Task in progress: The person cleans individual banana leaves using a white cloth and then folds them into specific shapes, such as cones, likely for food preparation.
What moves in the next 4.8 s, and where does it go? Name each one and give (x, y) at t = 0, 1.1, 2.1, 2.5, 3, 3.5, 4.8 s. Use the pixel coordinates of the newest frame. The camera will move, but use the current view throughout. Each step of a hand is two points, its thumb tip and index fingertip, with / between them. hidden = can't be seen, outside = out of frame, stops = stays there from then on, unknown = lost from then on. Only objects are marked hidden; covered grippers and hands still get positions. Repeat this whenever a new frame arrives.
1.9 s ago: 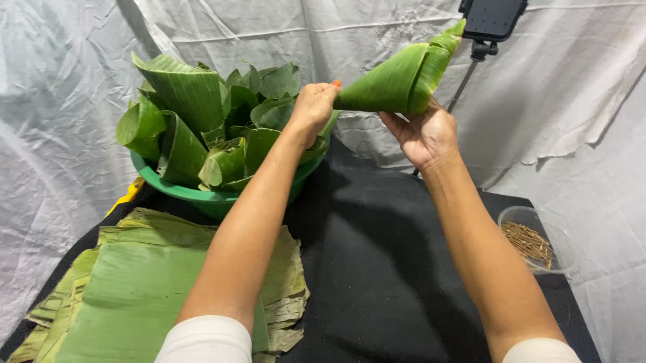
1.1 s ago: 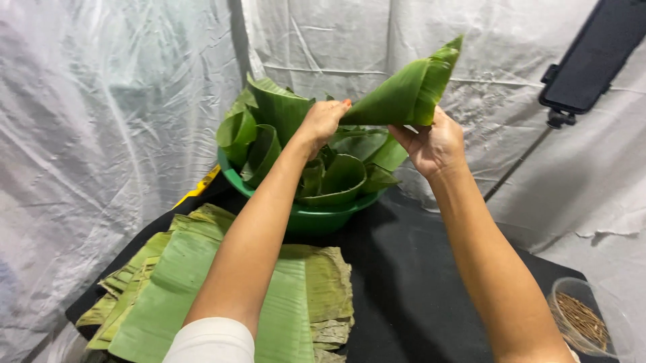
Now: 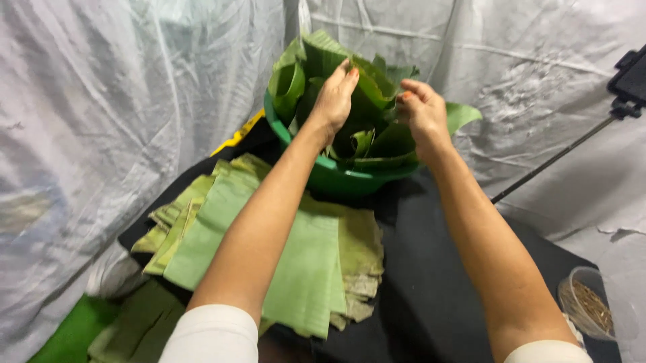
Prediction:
rolled banana leaf cone: (371, 91) (369, 104) (369, 104) hidden hidden hidden hidden
flat rectangular banana leaf piece: (264, 252) (263, 249) (268, 265) (336, 270) (443, 291) (464, 303) (452, 298)
white checkered cloth: (573, 331) (573, 331) (573, 331) (573, 331) (573, 331) (538, 336) (503, 313)
left hand: (354, 74)/(352, 63) (213, 237)/(193, 208) (193, 240)/(188, 217) (258, 239)/(271, 225) (364, 265)/(381, 239) (395, 275)/(409, 253) (389, 279)/(401, 257)
right hand: (405, 97)/(403, 83) (312, 270)/(320, 236) (340, 250)/(357, 222) (409, 254)/(426, 234) (509, 289)/(522, 279) (548, 317)/(544, 306) (511, 328)/(497, 303)

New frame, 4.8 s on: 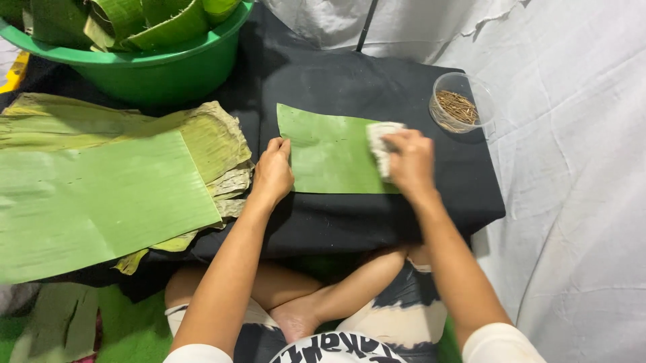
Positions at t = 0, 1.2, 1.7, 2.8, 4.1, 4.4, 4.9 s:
white checkered cloth: (386, 146) (345, 132) (303, 133) (343, 153) (327, 137) (344, 136) (379, 138)
right hand: (399, 157)/(383, 142) (357, 144)/(337, 134) (322, 141)/(299, 133) (352, 162)/(331, 154) (343, 149)/(322, 138) (353, 145)/(334, 136) (383, 147)/(366, 134)

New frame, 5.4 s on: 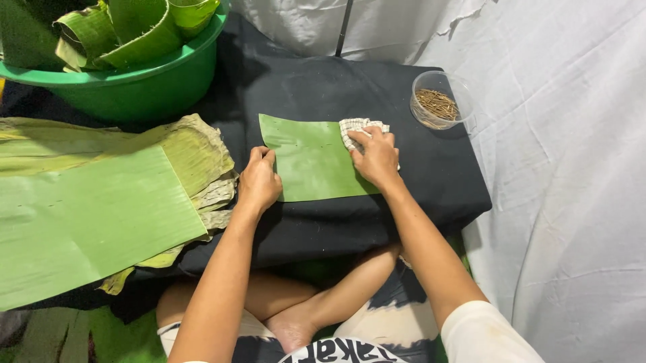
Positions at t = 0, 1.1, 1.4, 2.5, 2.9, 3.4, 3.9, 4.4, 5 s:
white checkered cloth: (363, 138) (375, 135) (342, 149) (348, 155) (348, 155) (359, 143) (291, 141) (319, 136) (353, 151)
left hand: (273, 175)/(272, 153) (273, 177)/(273, 154) (273, 176)/(273, 153) (275, 178)/(274, 154) (281, 168)/(279, 150) (381, 171)/(372, 144) (310, 162)/(302, 141) (329, 155)/(328, 134) (362, 172)/(362, 149)
right hand: (354, 152)/(349, 136) (376, 151)/(366, 138) (333, 157)/(327, 146) (385, 142)/(387, 131) (385, 150)/(384, 139) (383, 151)/(379, 140) (384, 149)/(380, 135) (385, 149)/(384, 131) (386, 149)/(384, 130)

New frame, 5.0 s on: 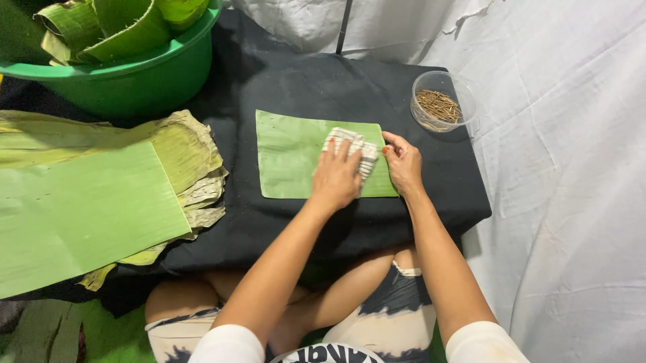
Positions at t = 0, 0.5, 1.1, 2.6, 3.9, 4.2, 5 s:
white checkered cloth: (350, 153) (330, 155) (295, 153) (310, 135) (288, 151) (298, 163) (295, 163)
left hand: (357, 175)/(359, 152) (339, 176)/(339, 153) (307, 169)/(305, 147) (321, 152)/(320, 134) (306, 170)/(298, 147) (271, 158)/(267, 136) (265, 166)/(267, 151)
right hand: (385, 152)/(383, 133) (383, 152)/(382, 133) (383, 152)/(382, 134) (383, 153)/(382, 135) (384, 155)/(382, 137) (382, 155)/(382, 138) (296, 186)/(298, 157)

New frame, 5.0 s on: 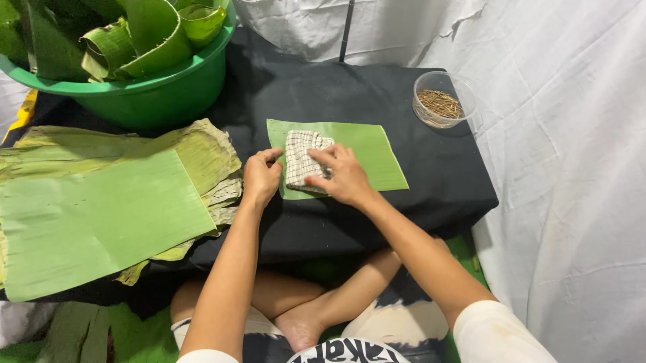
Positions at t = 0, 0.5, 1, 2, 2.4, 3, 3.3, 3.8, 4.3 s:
flat rectangular banana leaf piece: (335, 157) (333, 160) (327, 159) (338, 98) (334, 150) stops
white checkered cloth: (308, 158) (421, 149) (435, 149) (435, 149) (435, 149) (408, 134) (348, 138) (327, 141) (362, 139)
left hand: (278, 165)/(279, 151) (273, 168)/(276, 152) (272, 149)/(255, 133) (279, 103)/(278, 98) (269, 155)/(282, 146) (272, 159)/(278, 150) (273, 163)/(280, 154) stops
right hand: (309, 181)/(309, 155) (426, 167)/(422, 148) (383, 141)/(388, 125) (412, 104)/(414, 96) (390, 151)/(383, 143) (416, 143)/(406, 132) (351, 162)/(345, 146) (341, 170)/(327, 156) (374, 164)/(362, 149)

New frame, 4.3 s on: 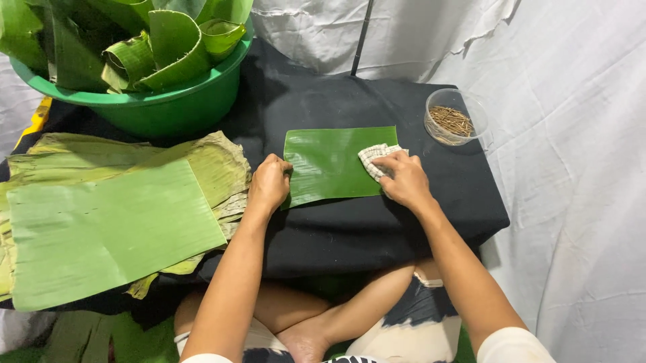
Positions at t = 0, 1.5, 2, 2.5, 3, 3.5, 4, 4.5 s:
white checkered cloth: (381, 161) (347, 135) (377, 138) (341, 168) (334, 168) (382, 153) (348, 134) (319, 160)
right hand: (385, 181)/(373, 165) (350, 152)/(344, 138) (377, 151)/(373, 138) (343, 191)/(332, 177) (329, 189)/(321, 175) (382, 165)/(379, 151) (349, 148)/(342, 137) (325, 182)/(314, 169)

